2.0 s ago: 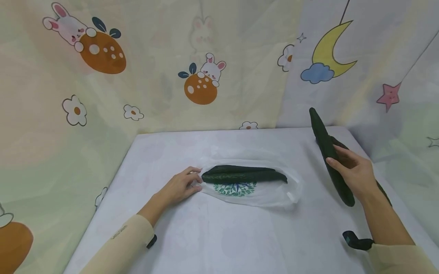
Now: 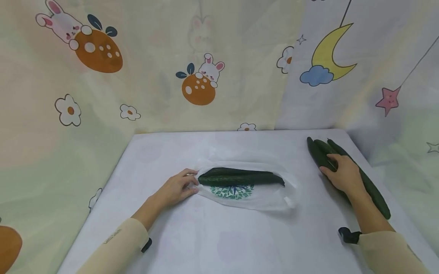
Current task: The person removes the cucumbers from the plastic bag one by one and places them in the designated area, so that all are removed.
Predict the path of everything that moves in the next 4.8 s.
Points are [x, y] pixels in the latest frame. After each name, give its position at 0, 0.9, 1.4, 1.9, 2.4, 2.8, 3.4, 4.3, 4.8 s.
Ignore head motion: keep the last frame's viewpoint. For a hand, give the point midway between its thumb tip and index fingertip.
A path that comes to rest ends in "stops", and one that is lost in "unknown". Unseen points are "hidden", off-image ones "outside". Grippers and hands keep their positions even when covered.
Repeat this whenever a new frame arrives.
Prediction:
right hand: [330, 162] [307, 151] [284, 150] [263, 154] [250, 158] [237, 166] [230, 176] [238, 183] [238, 188]

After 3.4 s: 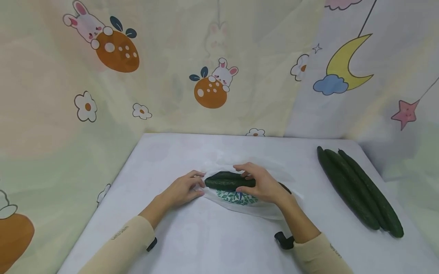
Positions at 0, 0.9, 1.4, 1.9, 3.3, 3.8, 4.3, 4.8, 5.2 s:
dark green cucumber: [248, 185] [248, 185] [247, 188] [248, 188] [235, 180] [229, 174] [234, 148] [255, 141] [289, 141]
right hand: [238, 180] [246, 188] [245, 193] [246, 193] [242, 187] [239, 179] [245, 158] [266, 150] [297, 150]

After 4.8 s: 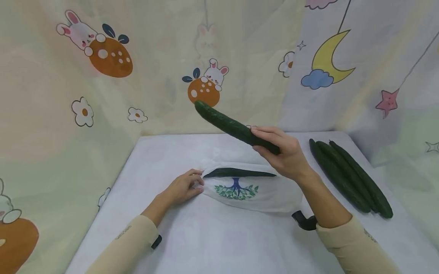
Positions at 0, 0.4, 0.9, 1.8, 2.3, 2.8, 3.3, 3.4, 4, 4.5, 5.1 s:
dark green cucumber: [247, 135] [279, 134] [301, 143] [318, 159] [323, 170] [322, 173] [321, 176] stops
right hand: [257, 143] [286, 141] [306, 145] [320, 154] [324, 160] [320, 163] [320, 167] [320, 167] [312, 161] [291, 159] [266, 157]

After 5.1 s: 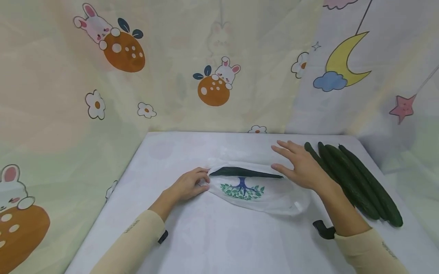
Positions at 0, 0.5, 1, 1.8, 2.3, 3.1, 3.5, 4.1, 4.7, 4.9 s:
right hand: [276, 158] [255, 164] [243, 171] [238, 178] [242, 174] [247, 174] [248, 173] [250, 173] stops

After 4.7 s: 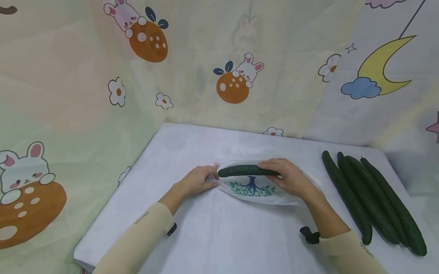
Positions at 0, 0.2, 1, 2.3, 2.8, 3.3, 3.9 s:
dark green cucumber: [258, 170] [257, 169] [250, 161] [303, 139] [324, 152] [334, 166] [336, 180]
right hand: [265, 173] [263, 172] [257, 165] [310, 144] [330, 155] [341, 167] [344, 179]

